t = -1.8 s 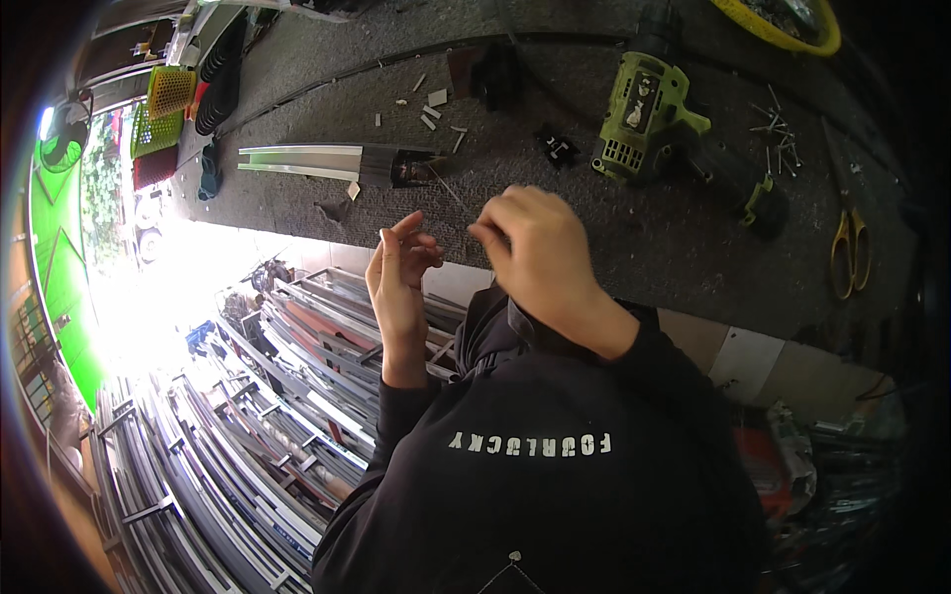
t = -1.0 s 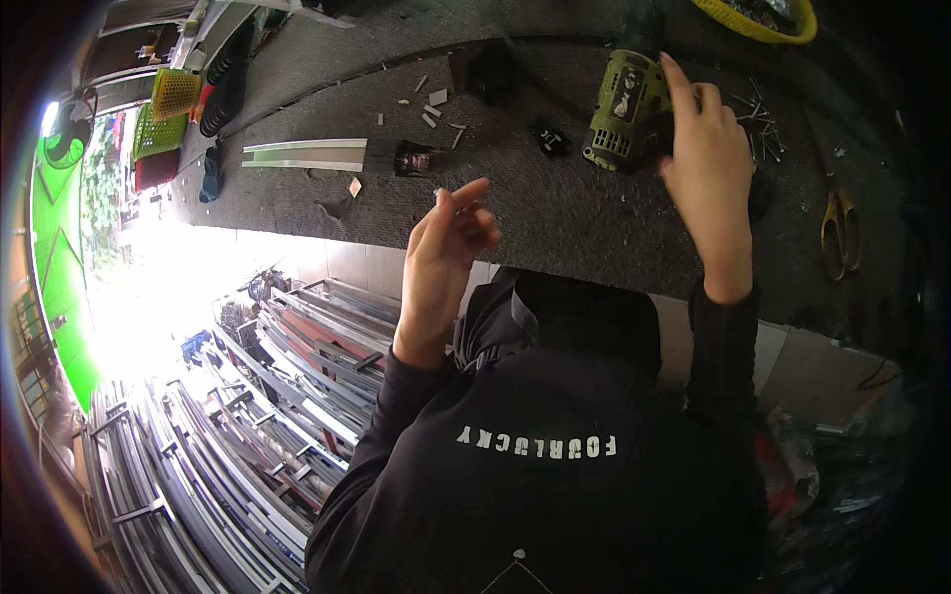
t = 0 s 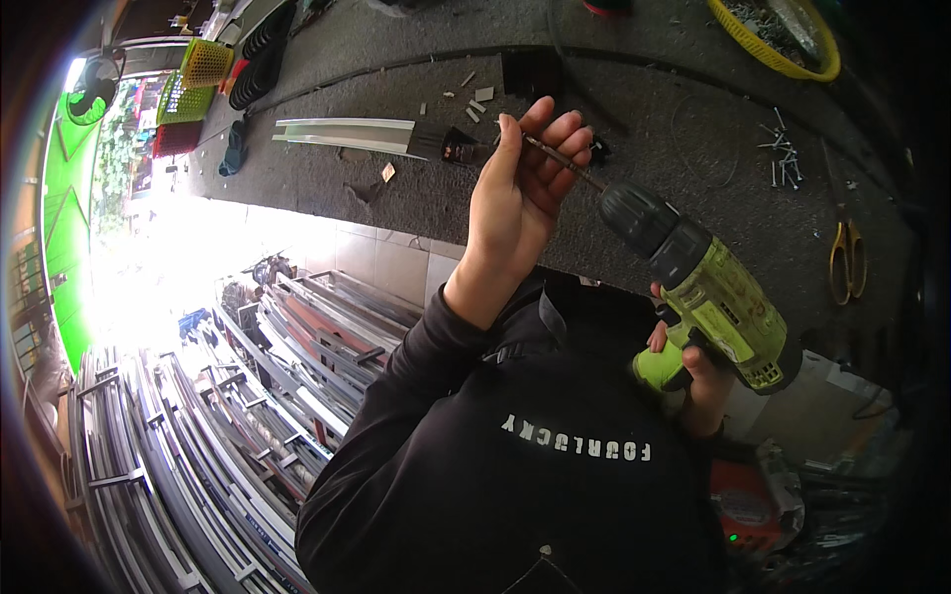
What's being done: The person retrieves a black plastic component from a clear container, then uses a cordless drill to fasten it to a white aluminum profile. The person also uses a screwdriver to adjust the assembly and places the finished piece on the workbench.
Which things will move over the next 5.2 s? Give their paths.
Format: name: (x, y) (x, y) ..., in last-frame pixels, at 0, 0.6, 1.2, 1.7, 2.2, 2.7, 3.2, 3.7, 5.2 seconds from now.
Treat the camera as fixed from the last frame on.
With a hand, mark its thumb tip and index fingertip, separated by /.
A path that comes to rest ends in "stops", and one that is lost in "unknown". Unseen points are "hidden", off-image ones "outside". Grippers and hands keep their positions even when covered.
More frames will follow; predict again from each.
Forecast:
green cordless drill: (713, 301) (662, 250) (634, 214) (629, 215) (657, 239) (680, 256) (678, 271) stops
small silver screw: (498, 131) (472, 150) hidden hidden hidden hidden hidden hidden (498, 163)
left hand: (491, 116)/(541, 100) (483, 157)/(495, 124) (454, 168)/(468, 111) (454, 166)/(470, 114) (432, 144)/(472, 132) (440, 148)/(473, 141) (468, 145)/(490, 138) (455, 141)/(468, 138) (495, 165)/(494, 157)
right hand: (680, 358)/(669, 289) (633, 286)/(610, 276) (600, 254)/(579, 249) (597, 259)/(577, 251) (622, 277)/(604, 268) (647, 297)/(634, 272) (646, 313)/(633, 284) stops

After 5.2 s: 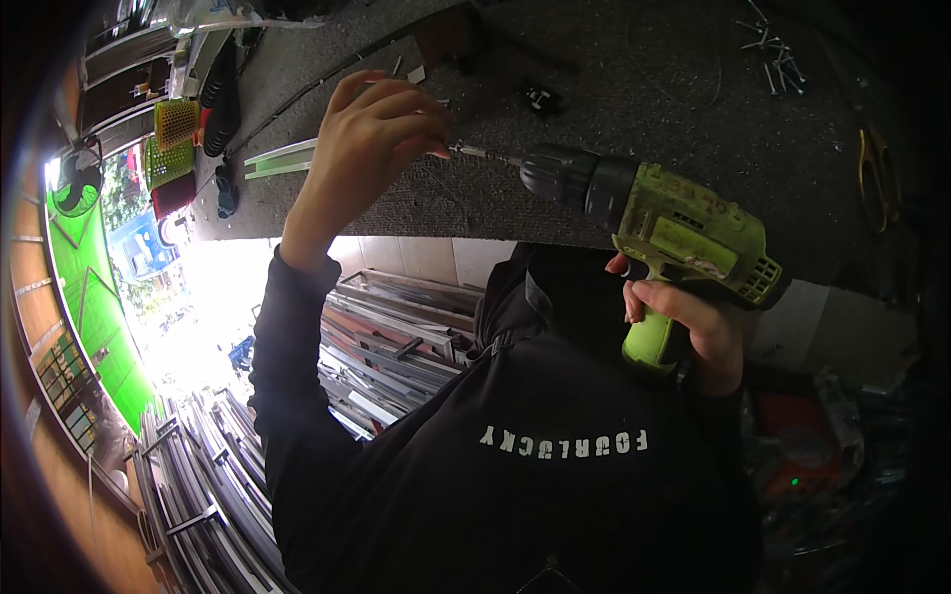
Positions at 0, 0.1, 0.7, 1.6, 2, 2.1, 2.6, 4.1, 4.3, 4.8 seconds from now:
green cordless drill: (676, 233) (679, 234) (667, 232) (610, 166) (605, 168) (606, 169) (631, 180) (599, 160) (592, 156) (586, 157)
white aluminum profile with black end cap: (302, 156) (302, 156) (302, 156) (323, 158) (326, 157) (326, 155) (333, 157) stops
left hand: (442, 149)/(438, 140) (439, 149)/(435, 143) (442, 163)/(448, 141) (407, 198)/(407, 134) (406, 183)/(408, 133) (403, 185)/(404, 133) (392, 158)/(397, 134) (363, 179)/(363, 135) (364, 179)/(364, 135) (376, 173)/(373, 131)
right hand: (642, 287)/(621, 249) (643, 287)/(622, 250) (628, 281)/(611, 248) (587, 224)/(555, 220) (582, 224)/(547, 222) (583, 226)/(547, 222) (606, 238)/(565, 241) (576, 218)/(544, 220) (570, 214)/(538, 217) (558, 220)/(544, 221)

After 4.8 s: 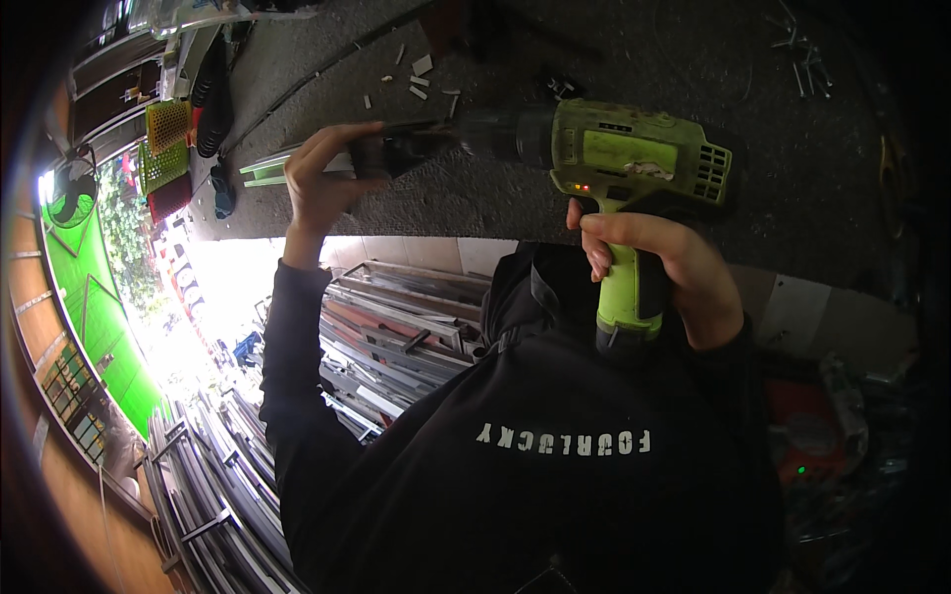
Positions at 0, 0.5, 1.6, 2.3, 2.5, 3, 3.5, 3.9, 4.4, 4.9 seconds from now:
green cordless drill: (617, 157) (607, 164) (605, 158) (603, 168) (603, 173) (682, 226) (833, 286) (832, 363) (812, 340) (789, 302)
small silver screw: hidden hidden hidden hidden hidden hidden hidden hidden (708, 108) (575, 127)
left hand: (381, 170)/(377, 125) (395, 157)/(382, 115) (332, 123)/(330, 121) (311, 135)/(341, 134) (310, 137)/(339, 136) (327, 152)/(346, 136) (411, 90)/(423, 65) (802, 94)/(771, 75) (699, 88)/(716, 110) (570, 122)/(596, 129)
right hand: (588, 225)/(570, 225) (582, 226)/(564, 207) (576, 216)/(567, 209) (574, 231)/(548, 230) (570, 235)/(539, 233) (653, 291)/(637, 241) (794, 328)/(779, 266) (790, 378)/(791, 322) (758, 351)/(763, 306) (736, 336)/(740, 296)

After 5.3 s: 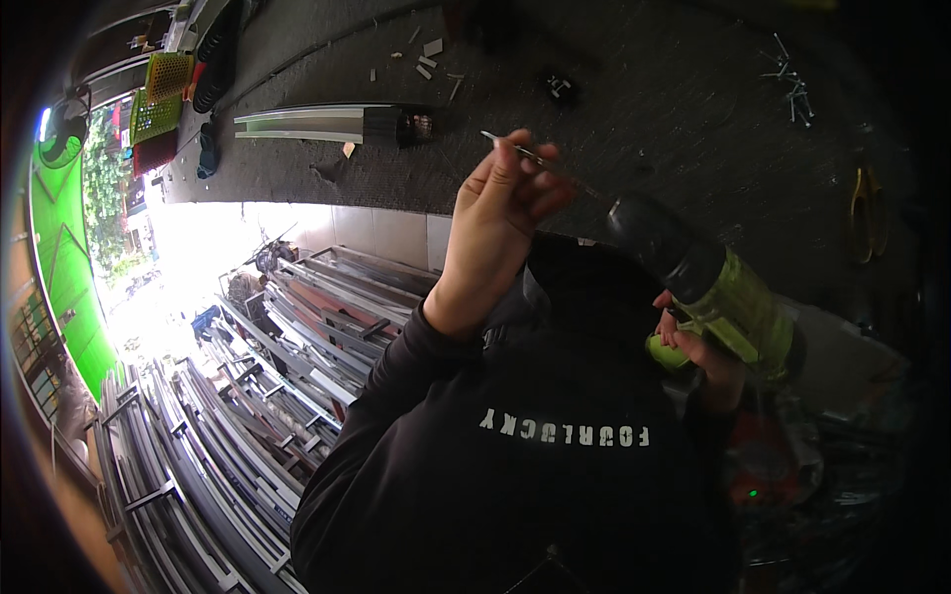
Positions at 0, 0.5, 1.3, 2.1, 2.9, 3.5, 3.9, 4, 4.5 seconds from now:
green cordless drill: (724, 304) (652, 227) (607, 208) (594, 207) (592, 207) (583, 218) (627, 252) (704, 275) (778, 287)
small silver screw: (495, 140) (428, 129) hidden hidden hidden hidden hidden hidden hidden
left hand: (488, 150)/(523, 132) (466, 183)/(471, 137) (389, 161)/(389, 81) (367, 143)/(379, 103) (373, 139)/(380, 102) stops
right hand: (665, 329)/(657, 300) (614, 271)/(595, 235) (574, 252)/(555, 230) (565, 258)/(548, 239) (556, 258)/(546, 248) (548, 264)/(538, 249) (590, 314)/(584, 301) (643, 320)/(639, 298) (725, 301)/(728, 249)

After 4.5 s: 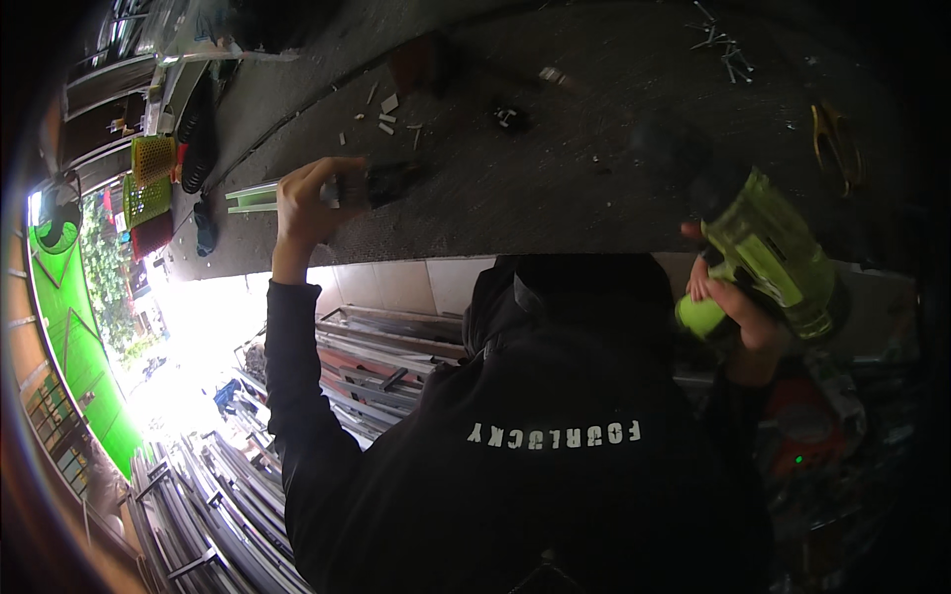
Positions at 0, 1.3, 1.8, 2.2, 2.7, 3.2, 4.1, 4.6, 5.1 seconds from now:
green cordless drill: (761, 249) (836, 109) stops
white aluminum profile with black end cap: (324, 189) (293, 183) (311, 182) (313, 180) (330, 172) (326, 188) (320, 199) stops
left hand: (360, 196)/(358, 165) (380, 188)/(363, 145) (329, 187)/(319, 162) (313, 192)/(304, 169) (311, 196)/(299, 170) (312, 211)/(293, 182) (179, 296)/(160, 294) (184, 465)/(168, 465) (165, 395)/(151, 392)
right hand: (712, 279)/(703, 227) (420, 190)/(391, 124) (546, 261)/(503, 215) (584, 277)/(567, 279) (454, 198)/(477, 147) (432, 186)/(442, 145) (420, 157)/(440, 86) unknown

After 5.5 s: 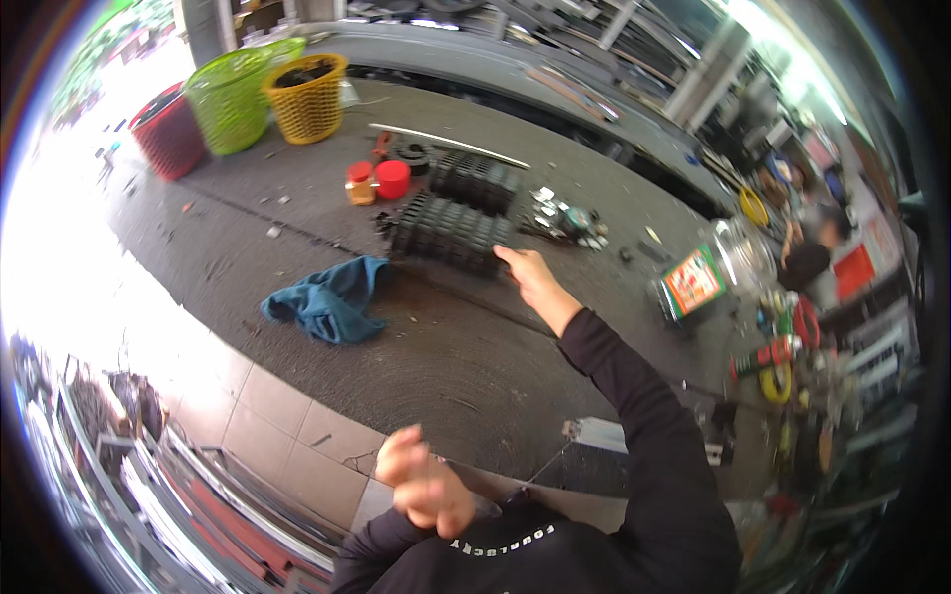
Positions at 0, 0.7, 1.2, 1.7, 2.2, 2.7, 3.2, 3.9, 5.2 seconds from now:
curved black plastic chain strip: (496, 247) (500, 387) (542, 372) (542, 372) (542, 372) (542, 372) (542, 372) (542, 372) (517, 374)
clear plastic jar with label: (713, 270) (711, 277) (676, 324) (697, 327) (700, 313) (699, 318) (698, 332) (703, 321) (694, 288)
small black plastic end piece: hidden hidden hidden hidden (673, 411) (603, 403) stops
small black plastic connector: hidden hidden hidden hidden hidden hidden hidden (709, 339) (677, 430)
left hand: (460, 517)/(442, 482) (477, 340)/(432, 304) (674, 333)/(693, 275) (692, 350)/(714, 292) (687, 306)/(709, 254) (697, 321)/(714, 265) (687, 340)/(715, 285) (693, 320)/(709, 266) (565, 388)/(553, 366)
right hand: (492, 244)/(494, 258) (731, 274)/(753, 254) (688, 390)/(688, 383) (690, 324)/(692, 304) (682, 423)/(688, 401) (718, 335)/(716, 324) (697, 324)/(691, 305) (712, 355)/(718, 345) (683, 433)/(677, 411)

